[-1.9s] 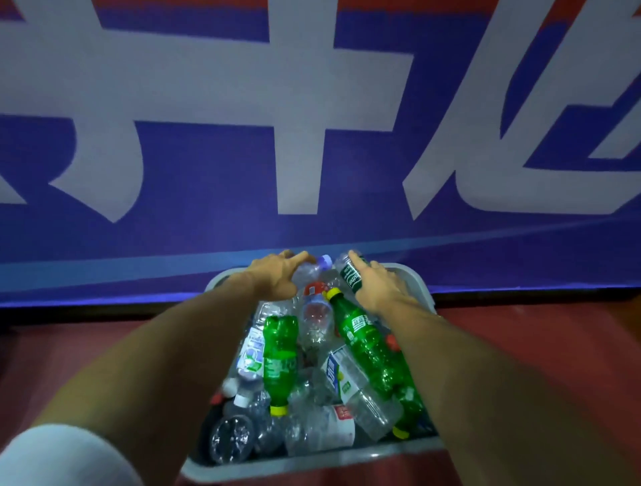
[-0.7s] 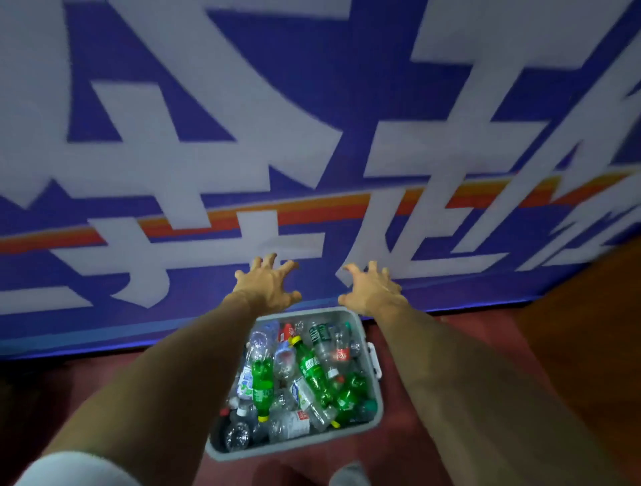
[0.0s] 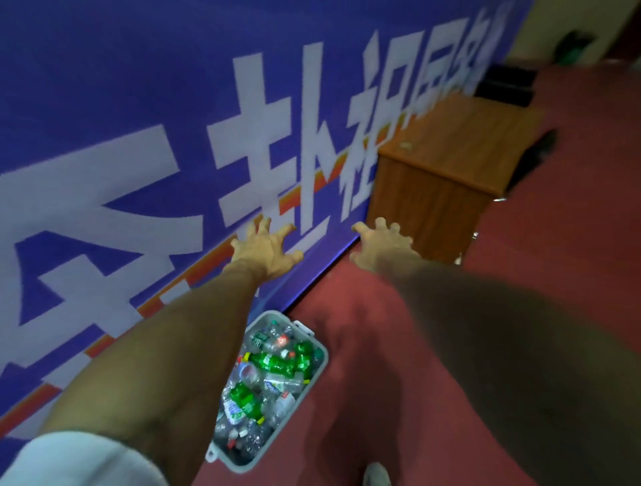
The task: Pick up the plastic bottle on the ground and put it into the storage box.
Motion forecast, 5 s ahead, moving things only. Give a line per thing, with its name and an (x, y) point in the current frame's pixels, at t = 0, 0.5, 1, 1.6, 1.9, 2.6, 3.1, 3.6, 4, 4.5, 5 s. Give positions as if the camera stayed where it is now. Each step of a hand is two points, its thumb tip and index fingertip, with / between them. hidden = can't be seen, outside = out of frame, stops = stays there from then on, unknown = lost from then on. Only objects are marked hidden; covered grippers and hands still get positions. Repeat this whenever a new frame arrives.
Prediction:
left hand: (300, 252)/(292, 225) (549, 325)/(544, 285) unknown
right hand: (351, 255)/(355, 228) (628, 374)/outside unknown

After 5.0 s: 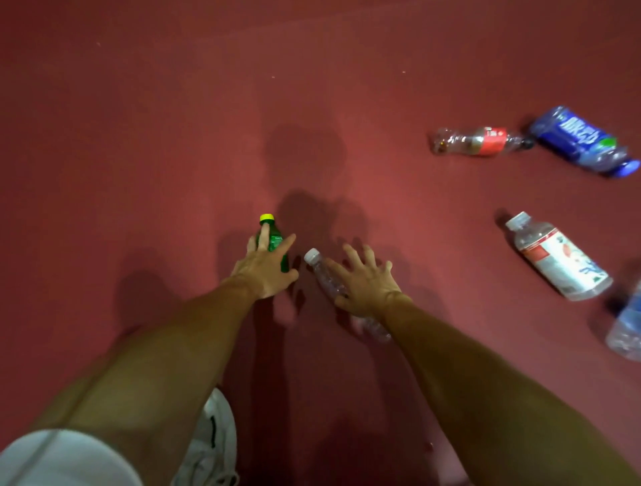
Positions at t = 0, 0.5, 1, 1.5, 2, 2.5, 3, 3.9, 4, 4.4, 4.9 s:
small green bottle with yellow cap: (271, 243) (295, 241) (377, 255) (372, 228) hidden hidden hidden hidden hidden hidden hidden
clear bottle with white cap and dark green label: (343, 293) (392, 272) (432, 276) (423, 248) outside hidden hidden hidden hidden hidden hidden
left hand: (293, 272)/(292, 232) (297, 272)/(304, 237) (391, 284)/(387, 245) (373, 257)/(385, 217) unknown
right hand: (333, 294)/(325, 256) (391, 267)/(386, 236) (433, 279)/(430, 242) (421, 265)/(422, 212) unknown

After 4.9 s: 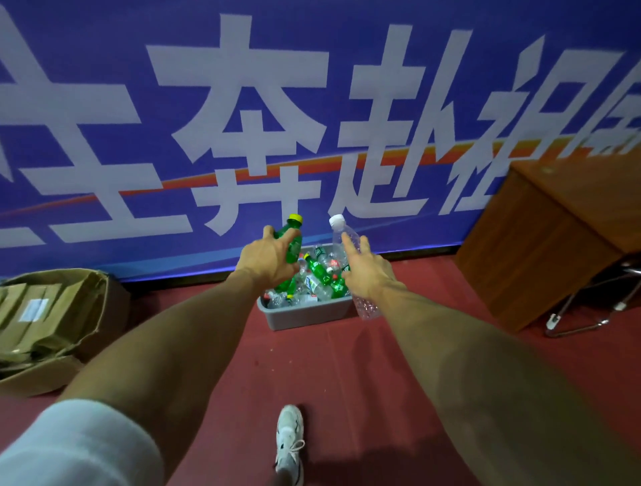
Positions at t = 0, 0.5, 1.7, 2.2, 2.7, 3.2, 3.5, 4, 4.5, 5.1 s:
small green bottle with yellow cap: (288, 243) (309, 193) (309, 279) (308, 280) (308, 280) (308, 280) (308, 280) hidden hidden hidden
clear bottle with white cap and dark green label: (354, 266) (351, 204) (339, 274) (336, 274) (338, 270) (338, 270) (338, 270) hidden hidden hidden
left hand: (299, 263)/(296, 231) (315, 207)/(314, 189) (313, 287)/(312, 270) (314, 284)/(310, 267) (317, 261)/(311, 248) (357, 179)/(356, 165) (406, 175)/(413, 157) outside unknown
right hand: (348, 271)/(346, 228) (348, 213)/(348, 185) (337, 277)/(339, 260) (331, 274)/(340, 259) (332, 256)/(333, 241) (381, 188)/(386, 174) (438, 195)/(455, 178) outside unknown

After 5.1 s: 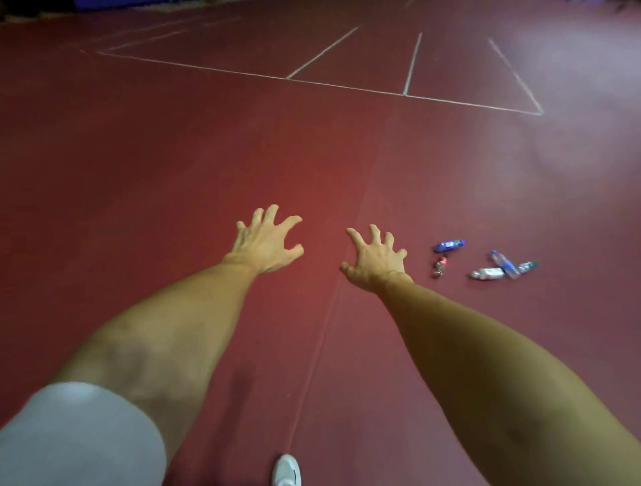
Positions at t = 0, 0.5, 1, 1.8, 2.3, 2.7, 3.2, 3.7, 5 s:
left hand: (298, 245)/(297, 217) (434, 202)/(437, 183) (526, 167)/(527, 154) (549, 142)/(547, 133) (514, 203)/(511, 194) (471, 253)/(469, 243) (457, 271)/(451, 259) (461, 275)/(455, 264) (456, 277)/(451, 264)
right hand: (341, 263)/(350, 228) (465, 227)/(476, 208) (554, 188)/(564, 171) (565, 149)/(569, 136) (527, 208)/(524, 196) (480, 256)/(477, 244) (468, 271)/(464, 260) (479, 279)/(473, 267) (473, 276)/(467, 264)

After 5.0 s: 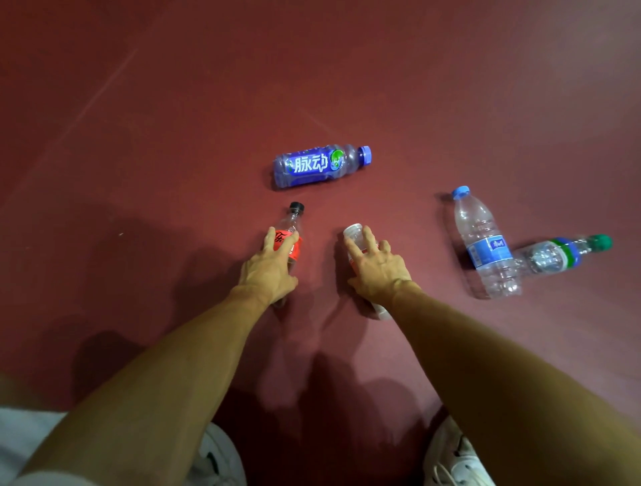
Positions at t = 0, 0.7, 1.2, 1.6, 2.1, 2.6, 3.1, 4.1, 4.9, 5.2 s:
cola bottle with red label and black cap: (286, 248) (285, 246) outside hidden hidden hidden hidden hidden hidden hidden
wide bottle with white and orange label: (367, 271) (372, 269) (429, 47) hidden hidden hidden hidden hidden hidden hidden
left hand: (290, 280)/(294, 233) (286, 276)/(294, 226) (251, 37)/outside unknown
right hand: (353, 279)/(347, 234) (369, 287)/(360, 232) (440, 8)/outside unknown

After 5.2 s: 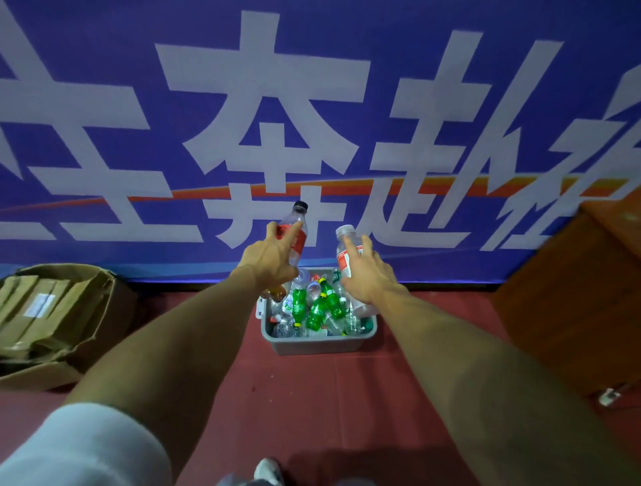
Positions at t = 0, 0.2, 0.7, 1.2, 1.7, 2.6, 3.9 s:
cola bottle with red label and black cap: (288, 243) (293, 225) (287, 278) (282, 301) (279, 304) (285, 290) hidden
wide bottle with white and orange label: (353, 268) (345, 244) (317, 282) (302, 304) (296, 312) (304, 302) hidden
left hand: (295, 267)/(298, 218) (298, 252)/(299, 209) (287, 287)/(291, 263) (285, 311)/(288, 285) (284, 315)/(284, 293) (302, 260)/(299, 239) unknown
right hand: (345, 281)/(345, 236) (338, 261)/(340, 222) (312, 287)/(314, 264) (298, 299)/(309, 281) (292, 308)/(305, 290) (321, 260)/(329, 241) unknown

